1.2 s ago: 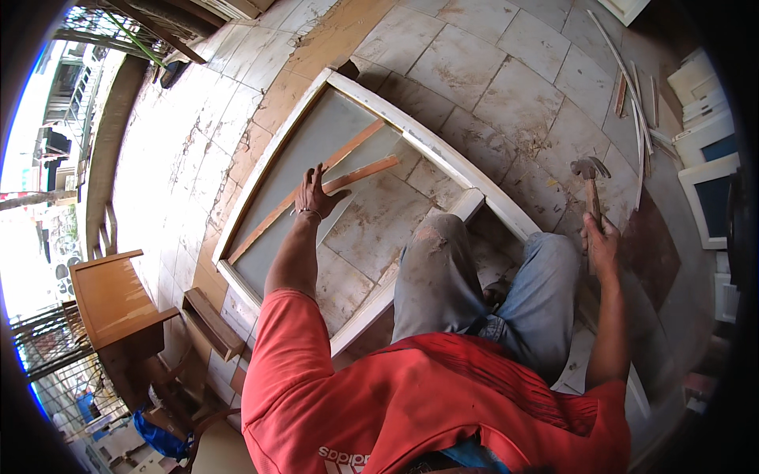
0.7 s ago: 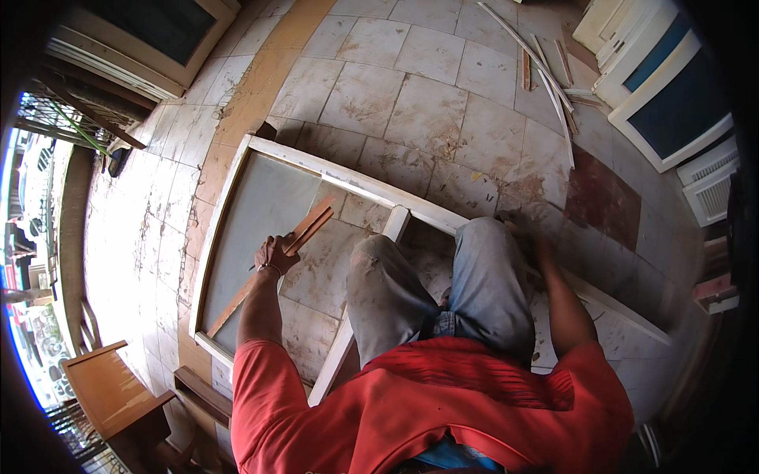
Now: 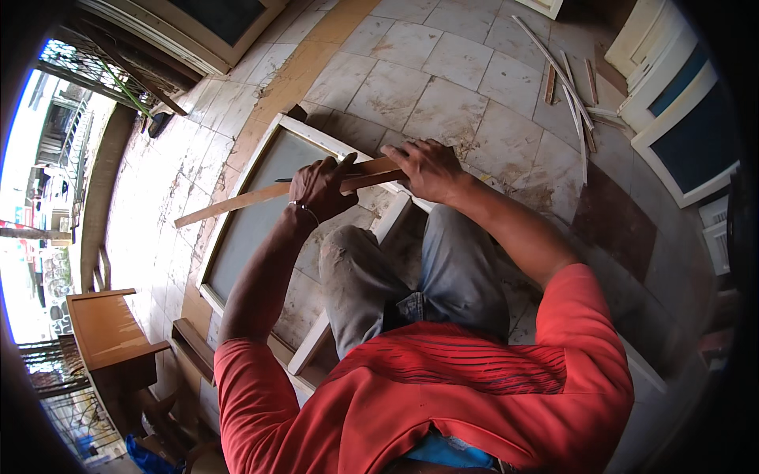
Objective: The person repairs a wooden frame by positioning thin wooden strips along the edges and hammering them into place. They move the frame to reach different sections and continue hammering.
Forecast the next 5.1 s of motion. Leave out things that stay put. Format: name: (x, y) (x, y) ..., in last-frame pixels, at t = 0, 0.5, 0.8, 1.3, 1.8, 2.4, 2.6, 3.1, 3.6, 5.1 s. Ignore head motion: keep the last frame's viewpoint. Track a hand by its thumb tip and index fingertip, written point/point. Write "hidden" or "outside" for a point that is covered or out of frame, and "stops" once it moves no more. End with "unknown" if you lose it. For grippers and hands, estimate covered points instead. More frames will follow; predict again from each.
claw hammer: (489, 234) (349, 236) (409, 237) (441, 237) (254, 238) (219, 296) (217, 296) (213, 313) (205, 309) (477, 218)
thin metal chisel: (288, 180) (286, 308) (240, 316) (229, 307) (210, 323) (220, 315) (220, 315) (224, 317) (224, 315) (238, 293)
pair of thin brown wooden strips: (311, 186) (540, 111) (564, 98) stops
left hand: (350, 193)/(353, 157) (242, 420)/(395, 347) (203, 443)/(301, 427) (178, 300)/(184, 278) (202, 319)/(201, 315) (212, 314)/(211, 311) (212, 314)/(210, 311) (220, 312)/(218, 308) (221, 312)/(221, 310) (247, 287)/(250, 289)
right hand: (405, 182)/(395, 148) (543, 177)/(562, 162) (493, 209)/(501, 214) (497, 209)/(498, 198) (335, 210)/(339, 202) (246, 303)/(244, 283) (238, 306)/(237, 288) (223, 317)/(214, 305) (218, 312)/(207, 302) (490, 236)/(496, 228)

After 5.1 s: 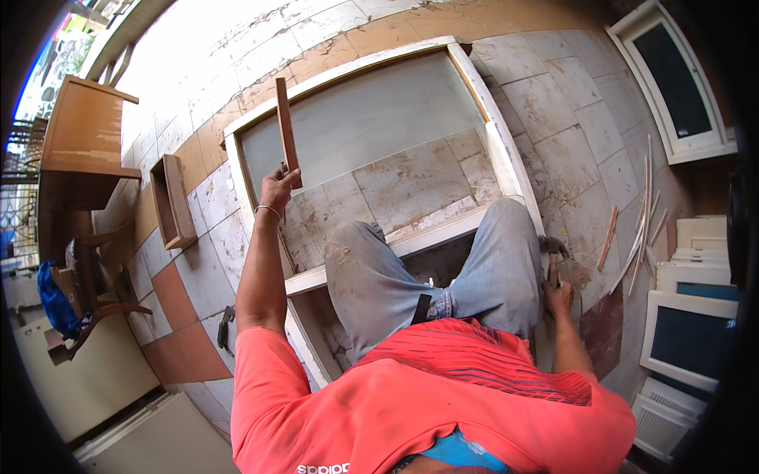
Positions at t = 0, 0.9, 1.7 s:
claw hammer: (553, 263) (562, 223) (562, 223)
thin metal chisel: (283, 169) (362, 152) (287, 354)
short brown and white wooden strip: (287, 130) (638, 218) (602, 209)
left hand: (300, 170)/(299, 174) (376, 149)/(376, 145) (270, 327)/(273, 325)
right hand: (547, 283)/(554, 279) (618, 219)/(634, 225) (394, 138)/(391, 143)

